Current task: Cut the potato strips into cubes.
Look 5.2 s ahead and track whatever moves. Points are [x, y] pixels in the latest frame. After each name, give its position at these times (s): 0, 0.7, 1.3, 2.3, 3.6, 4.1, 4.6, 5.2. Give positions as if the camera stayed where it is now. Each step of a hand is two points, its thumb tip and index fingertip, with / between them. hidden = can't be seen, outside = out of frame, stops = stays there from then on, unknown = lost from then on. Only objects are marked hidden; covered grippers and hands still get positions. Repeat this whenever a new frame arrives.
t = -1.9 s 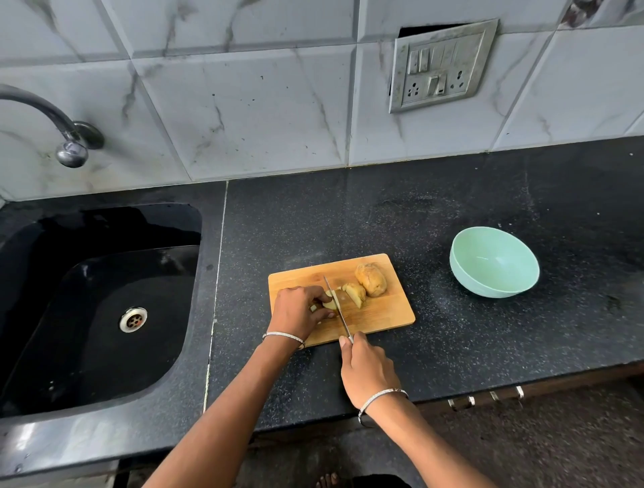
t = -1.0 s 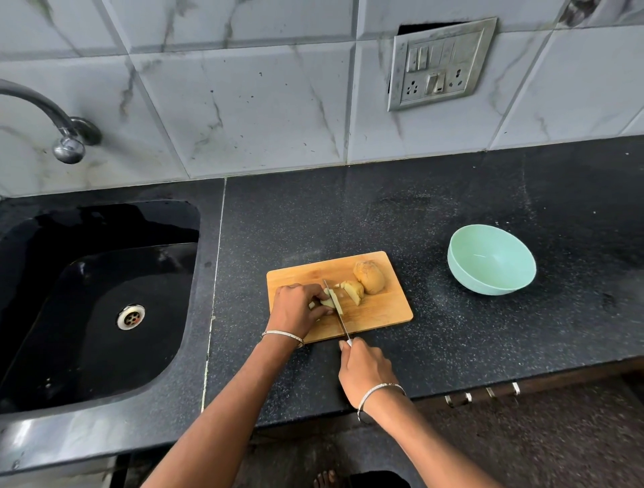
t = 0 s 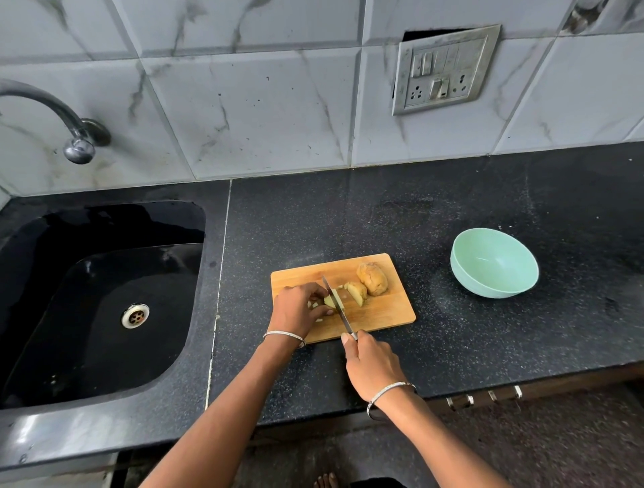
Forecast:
kitchen knife with black handle: [343, 317] [341, 319] [338, 316] [345, 316] [347, 319] [345, 283] [341, 266] [334, 260]
left hand: [334, 308]/[327, 293] [326, 306]/[325, 299] [329, 305]/[327, 300] [318, 302]/[317, 283] [314, 292]/[315, 295] [323, 286]/[323, 301] [325, 292]/[326, 295] [323, 284]/[320, 293]
right hand: [346, 331]/[351, 350] [344, 332]/[348, 343] [342, 331]/[347, 341] [352, 334]/[361, 353] [349, 337]/[357, 356] [331, 310]/[339, 309] [332, 293]/[335, 295] [327, 295]/[330, 292]

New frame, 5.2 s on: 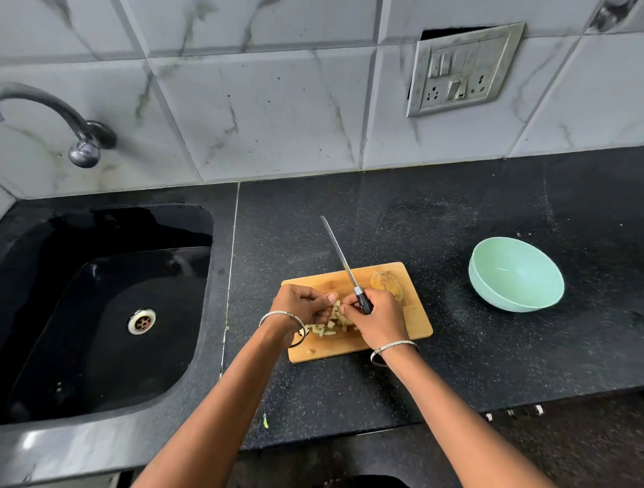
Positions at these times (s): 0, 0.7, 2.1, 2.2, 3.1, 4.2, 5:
kitchen knife with black handle: [348, 271] [347, 273] [342, 324] [341, 325] [361, 314] [362, 325] [368, 324]
left hand: [336, 297]/[333, 306] [324, 285]/[331, 303] [318, 294]/[319, 294] [318, 294]/[318, 294] [312, 291]/[315, 289] [322, 303]/[327, 295] [327, 293]/[320, 299]
right hand: [340, 308]/[344, 305] [337, 314]/[338, 299] [342, 339]/[346, 368] [340, 341]/[344, 370] [364, 334]/[368, 347] [363, 344]/[368, 360] [367, 342]/[370, 359]

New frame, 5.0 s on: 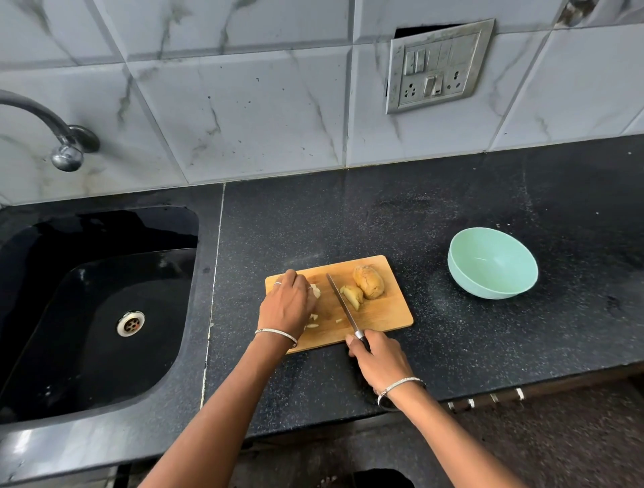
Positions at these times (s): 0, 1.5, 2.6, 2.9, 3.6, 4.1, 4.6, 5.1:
kitchen knife with black handle: [349, 315] [355, 306] [372, 312] [372, 311] [366, 311] [355, 318] [351, 315] [361, 328]
bunch of potato strips: [314, 296] [302, 308] [286, 306] stops
potato slice: [350, 297] [350, 297] [349, 293] [348, 294] [340, 302] stops
left hand: [309, 286]/[303, 292] [300, 290]/[292, 291] [362, 306]/[350, 290] [361, 305]/[349, 290] [348, 316]/[336, 294] [346, 314]/[336, 297] [340, 314]/[332, 297] [339, 313]/[333, 297]
right hand: [349, 332]/[352, 350] [356, 328]/[360, 347] [374, 331]/[377, 353] [374, 331]/[378, 353] [370, 331]/[376, 352] [360, 332]/[368, 353] [359, 328]/[367, 346] [369, 344]/[379, 360]

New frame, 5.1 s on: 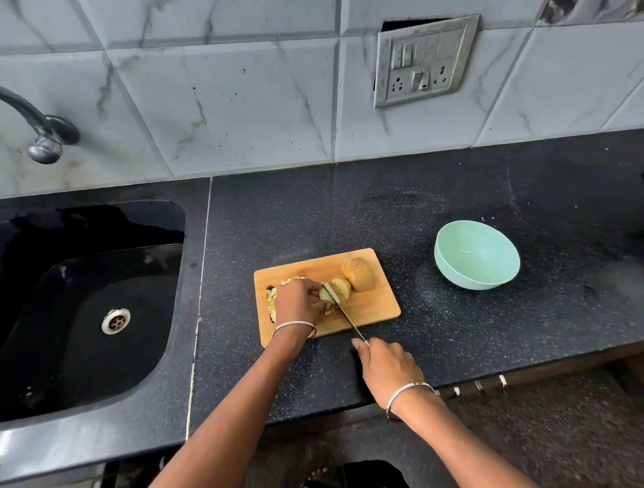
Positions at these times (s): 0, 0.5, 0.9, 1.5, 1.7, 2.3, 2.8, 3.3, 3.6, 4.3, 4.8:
kitchen knife with black handle: [349, 320] [342, 313] [338, 312] [341, 323] [348, 311] [342, 311] [360, 297] [363, 296] [362, 294] [366, 298] [365, 299]
left hand: [327, 305]/[322, 290] [325, 308]/[318, 296] [322, 304]/[321, 295] [317, 301]/[316, 295] [317, 299]/[313, 288] [319, 304]/[315, 279] [327, 296]/[319, 290] [336, 293]/[334, 287] [325, 290]/[317, 295] [346, 289]/[341, 276] [348, 289]/[343, 276]
right hand: [357, 335]/[367, 351] [351, 327]/[362, 347] [346, 324]/[357, 343] [353, 339]/[365, 354] [361, 327]/[373, 349] [350, 323]/[355, 359] [372, 313]/[375, 347] [374, 311]/[375, 340] [373, 310]/[374, 339] [376, 309]/[379, 341] [377, 311]/[380, 341]

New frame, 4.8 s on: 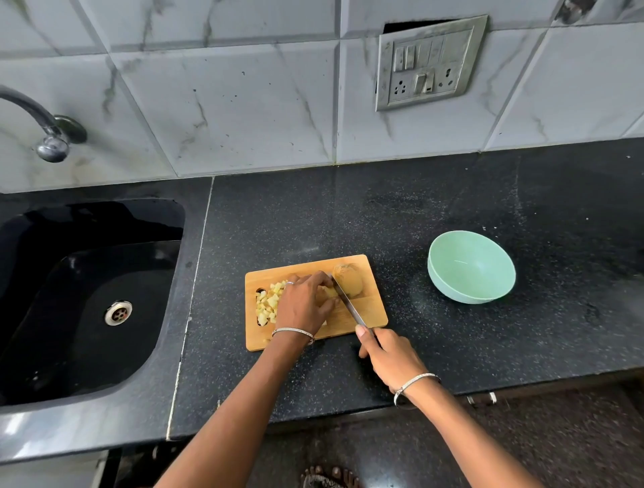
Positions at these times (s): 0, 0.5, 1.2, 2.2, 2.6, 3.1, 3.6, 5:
kitchen knife with black handle: [351, 309] [349, 302] [340, 312] [343, 325] [336, 317] [333, 320] [338, 334] [350, 307]
left hand: [336, 298]/[331, 284] [331, 302]/[321, 292] [327, 307]/[318, 289] [321, 301]/[315, 289] [320, 304]/[315, 295] [314, 303]/[313, 296] [308, 302]/[309, 296] [335, 303]/[325, 277]
right hand: [361, 322]/[363, 353] [361, 318]/[362, 346] [347, 326]/[352, 350] [356, 342]/[363, 365] [344, 330]/[352, 348] [339, 332]/[347, 349] [349, 354]/[358, 372] [357, 325]/[360, 349]

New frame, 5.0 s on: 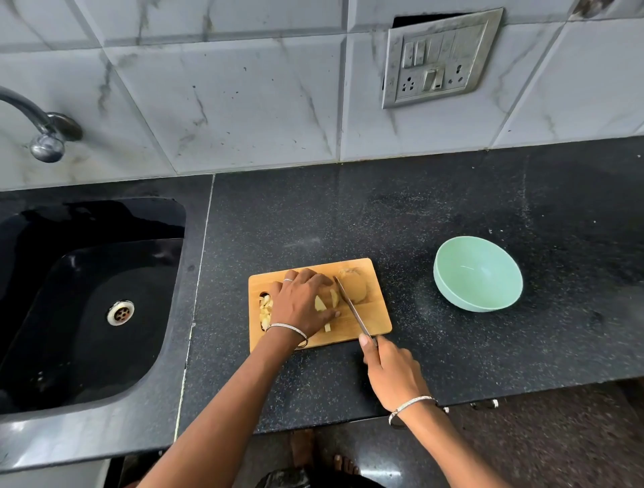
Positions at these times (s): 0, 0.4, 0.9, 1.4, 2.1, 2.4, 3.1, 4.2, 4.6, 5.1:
kitchen knife with black handle: [355, 314] [357, 308] [354, 310] [342, 309] [338, 308] [335, 307] [344, 316] [353, 316] [351, 315] [331, 317]
potato wedge: [326, 300] [329, 295] [328, 294] [325, 293] [324, 294] [321, 295] [323, 299] [321, 302] [316, 300] [311, 305]
left hand: [340, 310]/[330, 282] [335, 299]/[331, 284] [336, 296]/[328, 284] [327, 291]/[326, 281] [327, 290]/[326, 285] [326, 290]/[323, 288] [323, 294]/[324, 289] [311, 283]/[314, 278] [324, 306]/[321, 290] [313, 308]/[305, 302]
right hand: [363, 333]/[365, 356] [365, 330]/[366, 352] [362, 330]/[364, 353] [346, 326]/[348, 344] [343, 325]/[343, 344] [341, 321]/[343, 338] [354, 331]/[356, 349] [369, 332]/[375, 349] [359, 330]/[364, 344] [342, 331]/[343, 357]

